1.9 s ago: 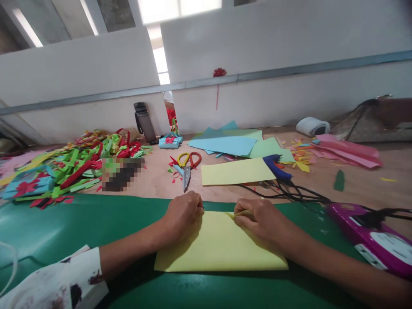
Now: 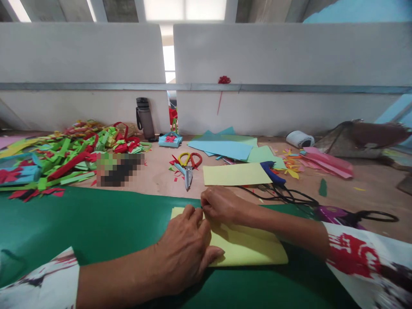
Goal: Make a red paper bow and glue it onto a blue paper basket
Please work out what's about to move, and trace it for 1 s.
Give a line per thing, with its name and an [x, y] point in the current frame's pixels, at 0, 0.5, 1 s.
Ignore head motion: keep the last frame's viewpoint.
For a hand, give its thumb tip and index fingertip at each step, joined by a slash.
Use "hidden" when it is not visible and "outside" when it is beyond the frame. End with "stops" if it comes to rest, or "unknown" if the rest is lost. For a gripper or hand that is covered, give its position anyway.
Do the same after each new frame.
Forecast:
left hand: [221, 249]/[206, 239] [223, 254]/[206, 240] [219, 254]/[210, 231]
right hand: [209, 208]/[206, 211] [232, 188]/[230, 189] [257, 196]/[249, 191]

